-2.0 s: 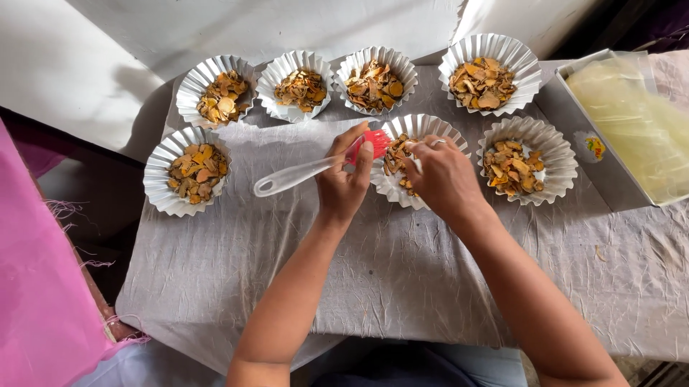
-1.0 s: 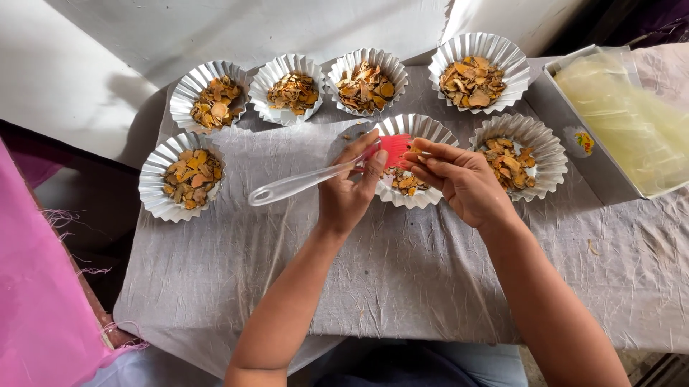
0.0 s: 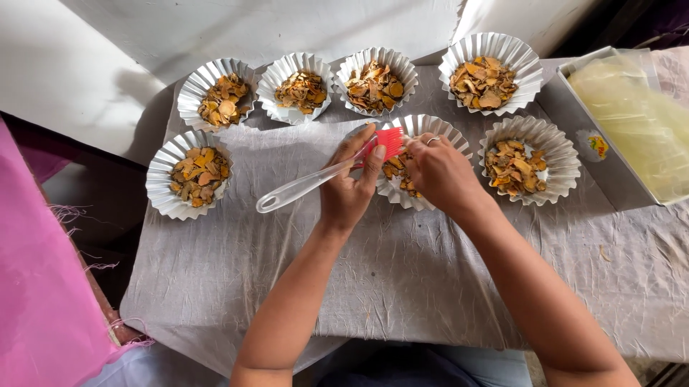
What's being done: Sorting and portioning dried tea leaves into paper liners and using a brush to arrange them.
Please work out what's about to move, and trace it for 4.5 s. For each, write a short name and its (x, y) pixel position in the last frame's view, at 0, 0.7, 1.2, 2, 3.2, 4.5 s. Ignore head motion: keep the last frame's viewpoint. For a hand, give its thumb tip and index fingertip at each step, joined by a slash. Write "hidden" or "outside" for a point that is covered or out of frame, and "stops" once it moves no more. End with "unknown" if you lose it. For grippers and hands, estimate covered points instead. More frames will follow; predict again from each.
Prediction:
red silicone brush with clear handle: (332, 172) (356, 175) (332, 170) (325, 171) (341, 179) (370, 189)
dried brown slice: hidden (435, 150) (506, 139) hidden hidden hidden
dried brown slice: hidden hidden hidden (401, 158) (530, 143) hidden
left hand: (384, 151)/(373, 126) (400, 162)/(391, 138) (383, 154)/(377, 130) (379, 150)/(367, 125) (385, 157)/(377, 133) (411, 173)/(407, 153)
right hand: (411, 162)/(406, 144) (429, 158)/(431, 152) (509, 144)/(505, 134) (411, 161)/(404, 155) (525, 151)/(525, 137) (433, 167)/(435, 161)

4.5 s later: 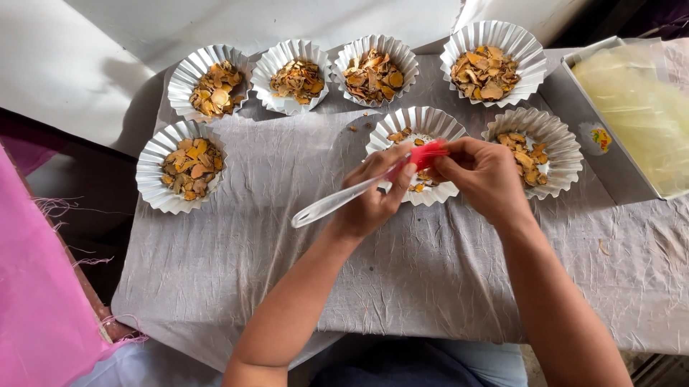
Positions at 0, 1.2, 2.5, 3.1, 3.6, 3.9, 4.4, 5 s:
red silicone brush with clear handle: (370, 183) (348, 185) (341, 176) (340, 189) (349, 181) (335, 176) (324, 169) (328, 170)
dried brown slice: (438, 152) (424, 145) hidden hidden hidden hidden hidden hidden
dried brown slice: hidden hidden hidden (426, 144) (444, 153) hidden hidden hidden
left hand: (412, 167)/(408, 147) (398, 155)/(391, 132) (385, 148)/(378, 124) (398, 162)/(389, 137) (395, 157)/(392, 136) (379, 150)/(372, 127) (369, 137)/(360, 116) (373, 140)/(364, 118)
right hand: (436, 161)/(437, 154) (422, 146)/(420, 142) (431, 157)/(431, 154) (425, 150)/(421, 156) (453, 152)/(454, 155) (511, 149)/(514, 154) (402, 145)/(404, 138) (407, 156)/(408, 152)

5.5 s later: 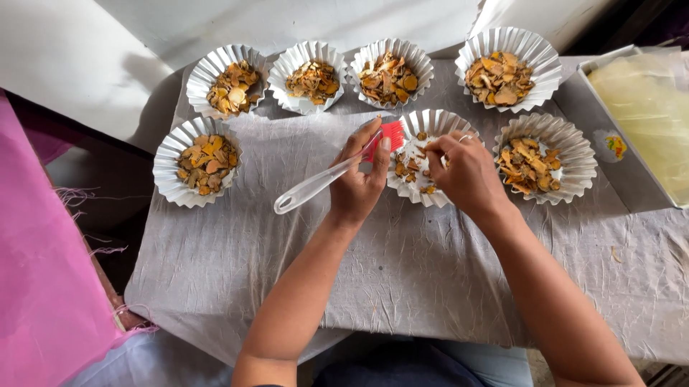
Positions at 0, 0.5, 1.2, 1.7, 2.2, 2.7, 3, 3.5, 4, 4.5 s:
red silicone brush with clear handle: (341, 168) (355, 193) (368, 177) (379, 167) (371, 180) (349, 171) (345, 162) (364, 186) (361, 180) (354, 173)
dried brown slice: (424, 152) (442, 151) (519, 151) hidden hidden hidden hidden hidden hidden hidden
dried brown slice: hidden hidden hidden hidden (439, 160) (517, 143) hidden hidden hidden hidden
dried brown slice: hidden hidden hidden hidden hidden hidden hidden (439, 150) (504, 131) hidden
left hand: (389, 142)/(379, 119) (415, 166)/(410, 145) (408, 157)/(405, 137) (404, 152)/(405, 135) (413, 159)/(409, 139) (394, 149)/(388, 127) (390, 142)/(381, 122) (414, 162)/(410, 140) (404, 156)/(398, 135) (395, 147)/(389, 125)
right hand: (428, 157)/(429, 155) (439, 158)/(435, 158) (525, 153)/(532, 145) (437, 180)/(439, 181) (440, 165)/(441, 162) (510, 153)/(523, 142) (439, 176)/(438, 173) (436, 158)/(439, 142) (499, 148)/(506, 119) (427, 171)/(423, 165)

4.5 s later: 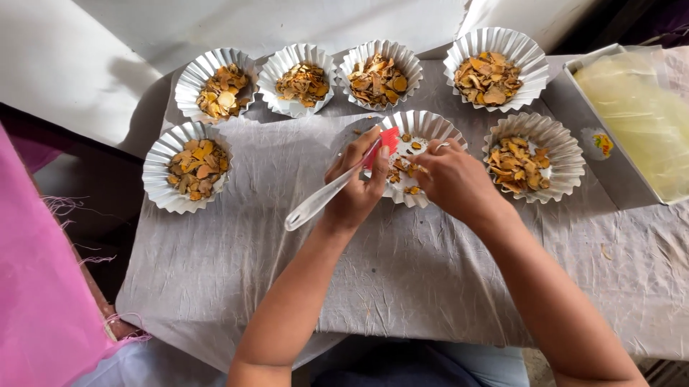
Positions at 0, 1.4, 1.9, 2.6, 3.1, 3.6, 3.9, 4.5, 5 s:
red silicone brush with clear handle: (344, 178) (340, 173) (340, 177) (341, 175) (333, 164) (335, 166) (331, 168) (361, 192) (330, 180)
dried brown slice: hidden hidden (418, 161) (510, 154) hidden hidden hidden hidden hidden
dried brown slice: hidden hidden hidden hidden hidden hidden (397, 165) (442, 152) hidden
left hand: (385, 152)/(378, 130) (385, 151)/(377, 130) (388, 155)/(381, 135) (385, 155)/(379, 133) (374, 143)/(366, 124) (376, 144)/(368, 125) (377, 147)/(370, 127) (403, 166)/(400, 152) (373, 150)/(366, 130)
right hand: (418, 174)/(414, 168) (457, 158)/(459, 151) (421, 168)/(422, 166) (510, 162)/(510, 157) (409, 165)/(405, 156) (399, 172)/(399, 166) (400, 170)/(401, 166) (446, 155)/(450, 151) (444, 171)/(445, 158)

